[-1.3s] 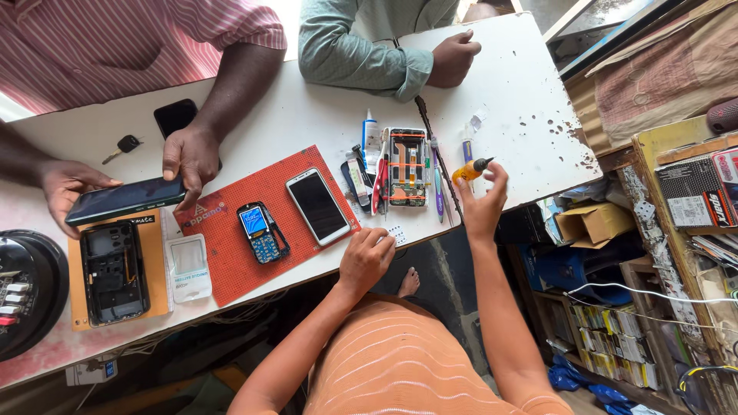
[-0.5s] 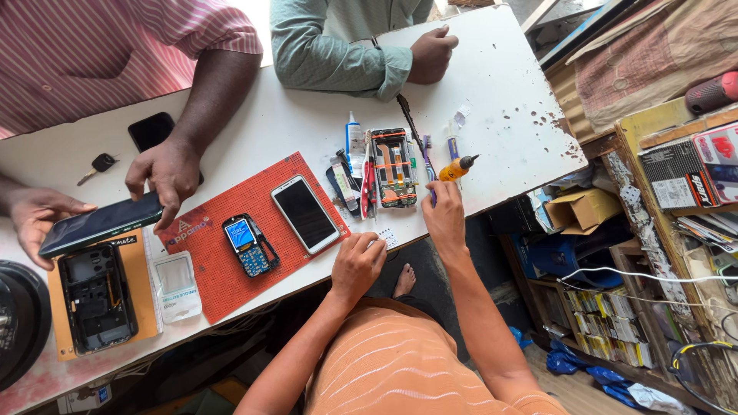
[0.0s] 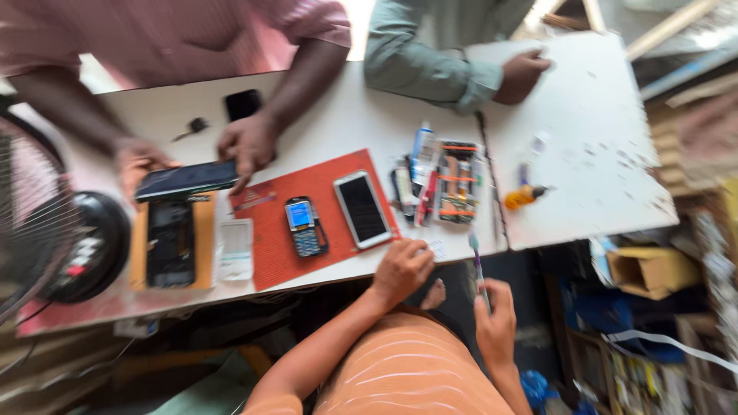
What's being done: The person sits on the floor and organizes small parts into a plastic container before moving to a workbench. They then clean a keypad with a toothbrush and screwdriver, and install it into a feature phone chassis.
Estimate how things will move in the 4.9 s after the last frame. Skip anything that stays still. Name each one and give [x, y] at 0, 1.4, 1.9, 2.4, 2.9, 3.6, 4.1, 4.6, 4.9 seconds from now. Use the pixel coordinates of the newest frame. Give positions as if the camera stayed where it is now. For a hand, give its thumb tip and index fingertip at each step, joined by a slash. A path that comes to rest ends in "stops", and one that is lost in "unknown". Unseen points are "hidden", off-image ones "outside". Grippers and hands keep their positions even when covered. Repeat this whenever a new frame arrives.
purple and green toothbrush: [480, 277] [459, 287] [472, 288] [461, 267] [455, 263] [462, 281] [465, 289] [456, 269] [462, 287]
right hand: [480, 294]/[480, 282] [464, 307]/[464, 286] [474, 309]/[474, 287] [466, 295]/[462, 270] [463, 282]/[457, 259] [469, 301]/[466, 277] [469, 305]/[464, 280] [462, 293]/[459, 268] [467, 300]/[462, 275]

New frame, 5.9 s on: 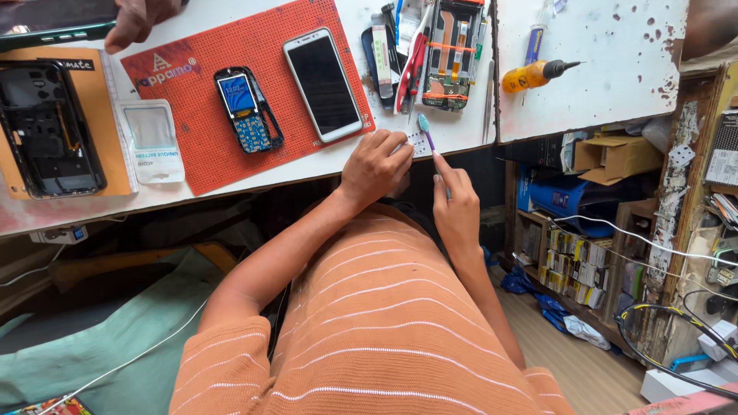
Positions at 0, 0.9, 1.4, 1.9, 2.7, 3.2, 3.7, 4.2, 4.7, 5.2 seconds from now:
purple and green toothbrush: [436, 154] [444, 166] [441, 166] [442, 188] [443, 154] [449, 155] [448, 159] [436, 162] [451, 192] [459, 153]
right hand: [437, 178]/[436, 149] [444, 185]/[443, 157] [445, 185]/[442, 158] [445, 203]/[443, 175] [445, 179]/[443, 151] [445, 180]/[444, 153] [448, 185]/[446, 158] [446, 184]/[444, 158] [449, 212]/[448, 186] [455, 181]/[454, 154]

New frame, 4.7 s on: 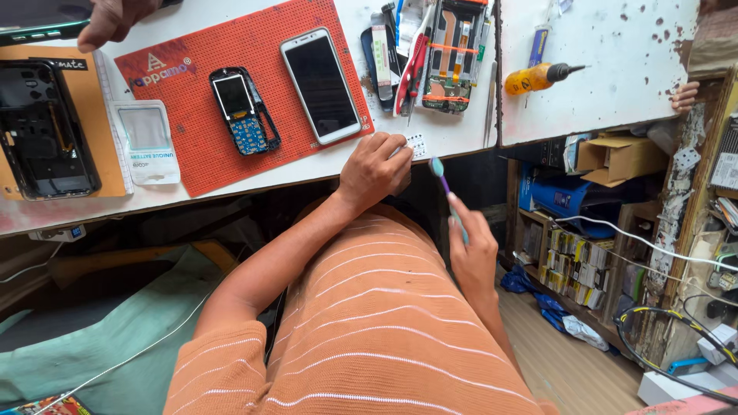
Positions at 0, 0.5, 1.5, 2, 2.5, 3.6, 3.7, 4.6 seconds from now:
purple and green toothbrush: [450, 197] [458, 157] [483, 88] stops
small white keypad membrane: [413, 145] [413, 146] [440, 212] [444, 213] [438, 203] [435, 201] [437, 197] [426, 200]
left hand: [417, 153]/[415, 144] [415, 153]/[415, 145] [425, 224]/[432, 215] [432, 228]/[440, 214] [429, 217]/[434, 205] [389, 208]/[387, 213] [401, 217]/[400, 226] [408, 204]/[404, 196]
right hand: [448, 216]/[448, 190] [454, 185]/[454, 157] [465, 221]/[474, 198] [462, 225]/[479, 200] [462, 206]/[467, 188] [456, 210]/[481, 201] [451, 209]/[478, 202] [436, 200]/[449, 190]

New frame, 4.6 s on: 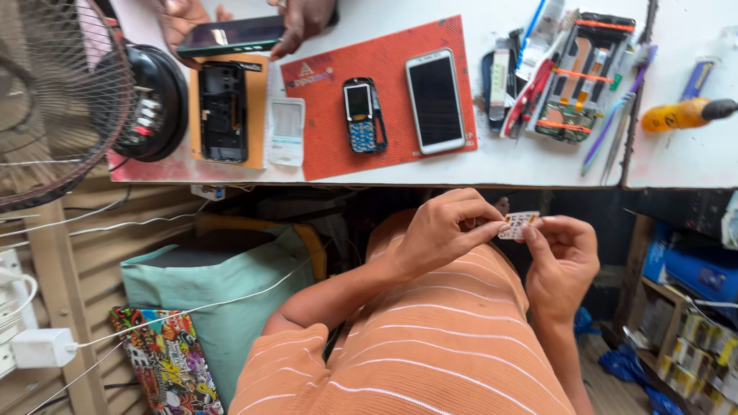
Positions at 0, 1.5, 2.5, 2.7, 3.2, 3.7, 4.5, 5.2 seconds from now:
small white keypad membrane: [518, 226] [545, 205] [647, 254] [652, 251] [666, 255] [663, 260] [660, 268] [667, 264]
black feature phone chassis: [361, 115] [349, 108] [705, 223] [712, 224] [709, 224] [707, 232] stops
left hand: [497, 224]/[494, 215] [369, 95]/[340, 62] [631, 245]/[709, 151] [641, 246]/[724, 157] [641, 247]/[716, 160] [640, 253]/[715, 171] [644, 259]/[717, 184] [645, 256]/[721, 182]
right hand: [530, 229]/[547, 222] [555, 218]/[561, 212] [652, 273]/[667, 267] [659, 269]/[673, 261] [661, 269]/[677, 257] [659, 274]/[677, 261] [654, 279]/[671, 265] [658, 272]/[687, 268]

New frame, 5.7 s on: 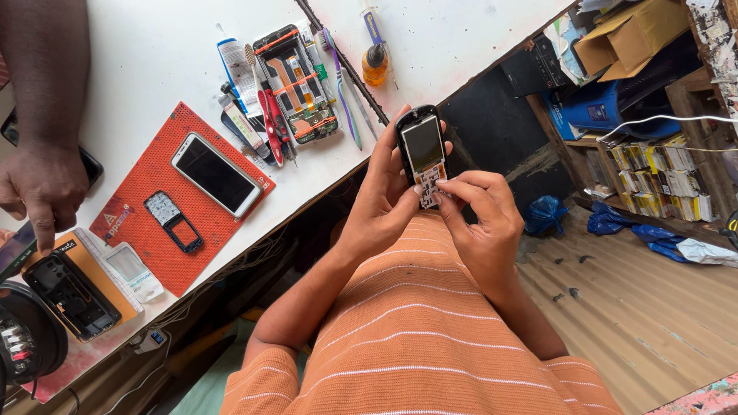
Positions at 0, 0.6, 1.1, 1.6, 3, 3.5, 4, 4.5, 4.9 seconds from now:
small white keypad membrane: [431, 187] [432, 185] [432, 185] [433, 189] [434, 195] [427, 188] [431, 185] [427, 195] [432, 210]
black feature phone chassis: [424, 156] [425, 153] [426, 154] [425, 157] [432, 165] [423, 157] [428, 157] [428, 168] [441, 186]
left hand: [417, 189]/[405, 108] [424, 189]/[406, 105] [428, 193]/[407, 105] [423, 196]/[407, 106] [427, 191]/[414, 125] [421, 202]/[401, 121] [424, 211]/[403, 123] [432, 217]/[416, 136] [432, 221]/[435, 154]
right hand: [436, 193]/[443, 181] [434, 192]/[442, 180] [435, 194]/[441, 181] [471, 184]/[475, 173] [451, 186]/[455, 171] [443, 203]/[444, 166] [435, 202]/[444, 162] [437, 192]/[441, 169] [449, 170]/[468, 125]

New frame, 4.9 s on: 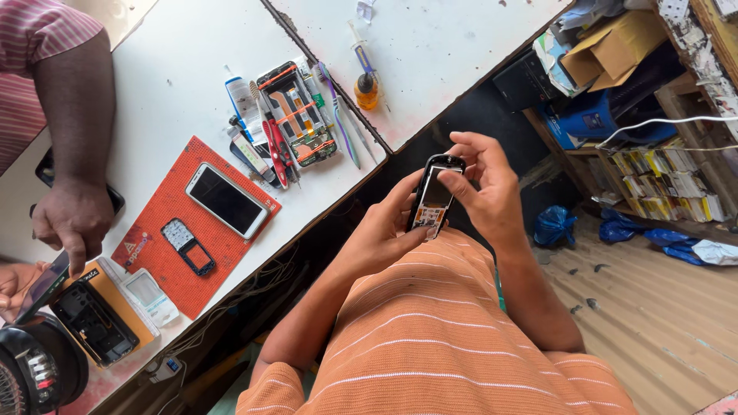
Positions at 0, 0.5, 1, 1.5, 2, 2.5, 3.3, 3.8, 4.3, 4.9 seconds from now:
small white keypad membrane: [429, 220] [430, 230] [428, 229] [392, 217] [324, 242] [290, 273] [286, 282] [284, 273] [288, 266] [286, 282]
black feature phone chassis: [436, 197] [441, 207] [437, 206] [396, 194] [310, 220] [273, 252] [274, 260] [270, 252] [274, 246] [270, 256]
left hand: [430, 231]/[428, 168] [433, 240]/[433, 176] [426, 239]/[432, 176] [399, 225]/[380, 170] [323, 238]/[299, 202] [289, 267]/[261, 234] [287, 276]/[263, 244] [286, 265]/[260, 234] [290, 257]/[267, 231] [284, 273]/[261, 236]
right hand: [441, 181]/[456, 138] [454, 163]/[459, 120] [476, 155]/[473, 132] [424, 180]/[413, 156] [348, 237]/[340, 227] [300, 270]/[295, 265] [297, 258]/[297, 253] [303, 256]/[298, 255] [304, 256]/[300, 255] [316, 264]/[319, 251]

